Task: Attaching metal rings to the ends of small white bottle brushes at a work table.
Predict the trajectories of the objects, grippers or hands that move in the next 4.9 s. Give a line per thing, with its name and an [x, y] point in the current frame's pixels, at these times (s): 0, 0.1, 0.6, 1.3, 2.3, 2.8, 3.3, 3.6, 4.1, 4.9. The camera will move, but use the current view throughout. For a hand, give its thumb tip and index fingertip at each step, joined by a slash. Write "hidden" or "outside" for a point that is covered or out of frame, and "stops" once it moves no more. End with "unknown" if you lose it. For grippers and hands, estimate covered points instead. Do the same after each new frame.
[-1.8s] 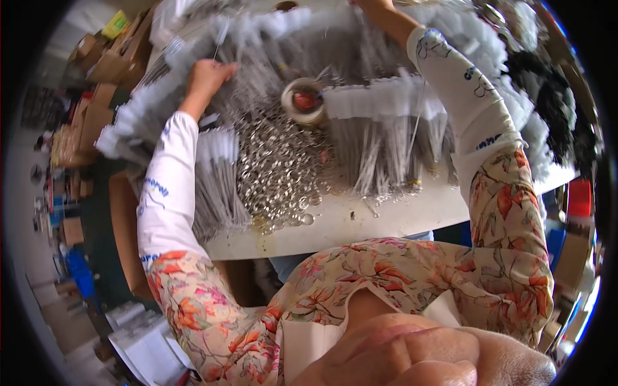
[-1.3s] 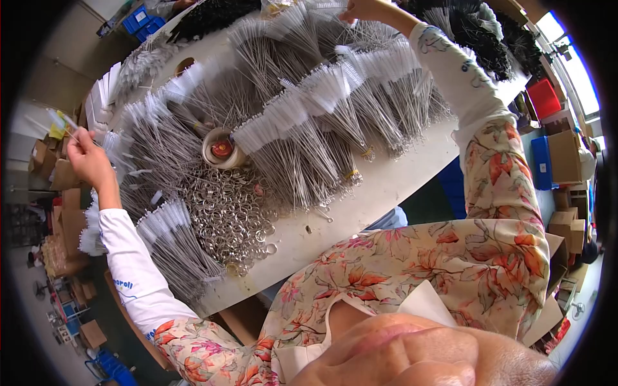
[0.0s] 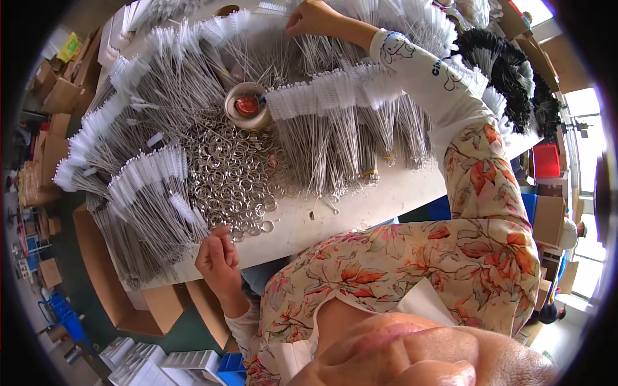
bunch of white wire brushes: [193, 217] [194, 219] [157, 157] [309, 231] [413, 178] [323, 208] [351, 201] [281, 239] [270, 247] [340, 215]
metal split ring: hidden hidden hidden hidden [271, 190] [271, 195] [264, 224] [257, 227] [249, 221] [277, 233]
left hand: [212, 238]/[226, 235] [213, 239]/[227, 235] [205, 168]/[209, 148] [322, 192]/[315, 181] [264, 216]/[266, 209] [268, 206]/[272, 198] [263, 246]/[263, 229] [259, 252]/[249, 240] [253, 247]/[243, 237] [166, 238]/[164, 235]
right hand: [290, 29]/[297, 27] [291, 33]/[296, 30] outside [321, 129]/[298, 144] [354, 212]/[354, 208] [292, 219]/[287, 217] [290, 243]/[283, 244] [275, 253]/[272, 249] [267, 252]/[266, 250] [290, 126]/[295, 120]

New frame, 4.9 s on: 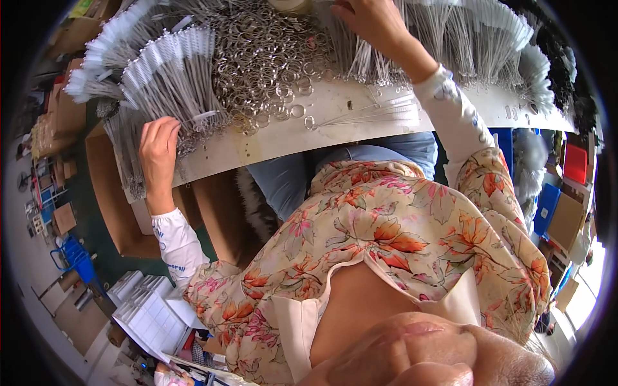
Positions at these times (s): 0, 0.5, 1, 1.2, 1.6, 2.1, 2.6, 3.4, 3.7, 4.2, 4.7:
bunch of white wire brushes: hidden hidden hidden hidden [83, 144] [87, 140] [104, 139] [323, 73] [398, 108] [382, 116] [494, 110]
left hand: [176, 128]/[174, 123] [106, 109]/[109, 101] [140, 149]/[139, 150] [135, 144]/[136, 147] [104, 145]/[103, 141] [103, 147]/[107, 138] [123, 149]/[132, 137] [366, 45]/[360, 33] [393, 99]/[408, 81] [366, 143]/[363, 95] [306, 122]/[300, 123]
right hand: [338, 12]/[343, 9] [347, 2]/outside outside [481, 20]/[481, 21] [468, 20]/[469, 17] [548, 50]/[542, 46] [530, 47]/[530, 50] [416, 42]/[391, 21] [417, 33]/[399, 31] [371, 117]/[359, 119] [461, 106]/[459, 101]

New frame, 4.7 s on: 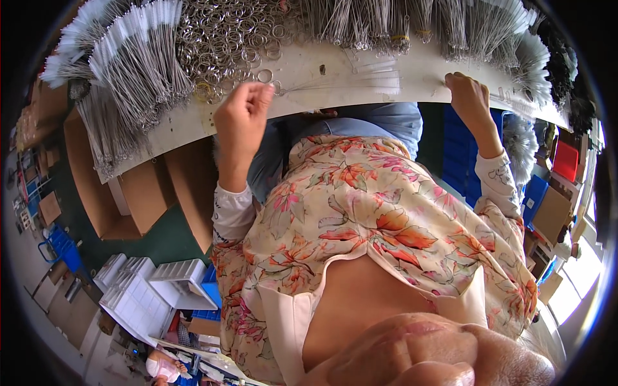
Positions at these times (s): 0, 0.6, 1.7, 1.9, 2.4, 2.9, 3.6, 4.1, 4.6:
bunch of white wire brushes: [352, 81] [340, 80] [285, 71] [284, 66] [268, 99] [173, 219] [228, 223] hidden hidden
metal split ring: [275, 88] [268, 81] [290, 37] [278, 40] [242, 67] [150, 167] hidden hidden hidden
bunch of white wire brushes: [483, 92] [350, 93] [313, 53] [307, 64] [281, 87] [188, 178] [228, 220] hidden hidden
left hand: [269, 88]/[263, 89] [256, 77]/[261, 65] [287, 34]/[294, 11] [262, 40]/[267, 26] [225, 70]/[243, 68] [125, 163]/[141, 147] [248, 187]/[250, 188] [184, 212]/[190, 203] [92, 5]/[90, 15]
right hand: [446, 82]/[444, 77] [308, 85]/[300, 81] [313, 47]/[304, 37] [307, 51]/[298, 44] [273, 69]/[265, 64] [224, 120]/[215, 110] [276, 121]/[273, 118] [288, 91]/[282, 88] unknown

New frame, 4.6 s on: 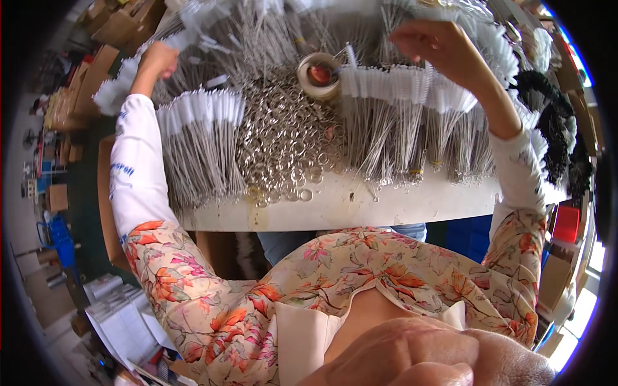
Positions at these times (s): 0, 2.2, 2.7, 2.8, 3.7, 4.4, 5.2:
bunch of white wire brushes: hidden outside [277, 14] [326, 32] [385, 210] [415, 202] [370, 190]
left hand: [179, 52]/[175, 60] [256, 10]/[255, 7] [258, 24]/[247, 28] [275, 44]/[269, 49] [405, 176]/[405, 164] [370, 206]/[371, 193] [303, 178]/[300, 174]
right hand: [401, 44]/[393, 38] outside [502, 21]/[505, 20] [509, 18]/[510, 19] [423, 162]/[405, 153] [380, 200]/[381, 202] [347, 186]/[344, 183]

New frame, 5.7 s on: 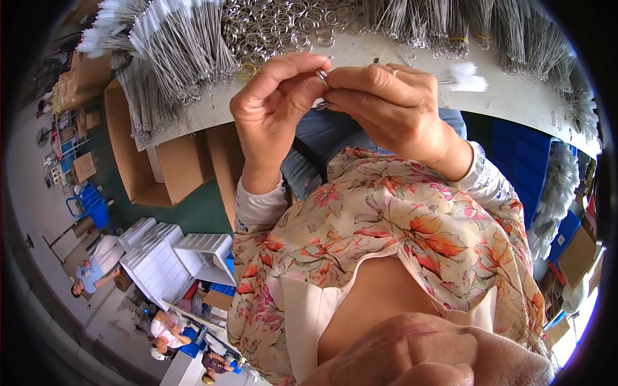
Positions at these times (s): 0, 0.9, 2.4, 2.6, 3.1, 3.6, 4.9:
bunch of white wire brushes: [430, 80] [327, 73] [413, 77] stops
metal split ring: [322, 77] [296, 62] [337, 82] stops
bunch of white wire brushes: hidden hidden hidden hidden hidden [186, 137] [132, 37]
left hand: [316, 78]/[316, 58] [290, 72]/[283, 38] [173, 83]/[164, 85] [170, 91]/[161, 93] [194, 107]/[188, 111] [186, 148]/[185, 148] [122, 57]/[127, 47]
right hand: [353, 104]/[338, 94] [314, 73]/[313, 77] [355, 85]/[350, 78] [355, 83]/[351, 76] unknown

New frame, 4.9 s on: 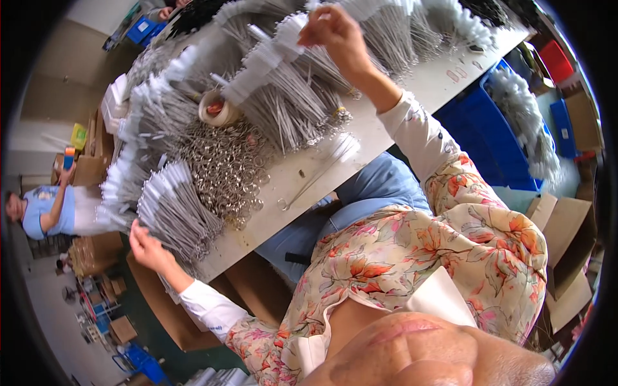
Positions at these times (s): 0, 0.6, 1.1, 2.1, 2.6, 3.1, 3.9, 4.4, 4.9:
bunch of white wire brushes: [137, 212] [168, 204] [181, 229] [191, 230] outside [301, 143] [309, 182] [357, 175] [353, 158]
left hand: [135, 228]/[136, 220] [170, 220]/[176, 210] [192, 247]/[199, 235] [205, 243]/[212, 233] [206, 204]/[219, 190] [298, 149]/[288, 133] [315, 208]/[250, 140] [310, 197]/[293, 186] [278, 203]/[275, 203]
right hand: [315, 19]/[309, 21] [380, 34]/[384, 30] outside [440, 0]/[441, 0] outside [275, 169]/[248, 144] [298, 183]/[293, 183] [348, 173]/[348, 178] [319, 183]/[314, 179]

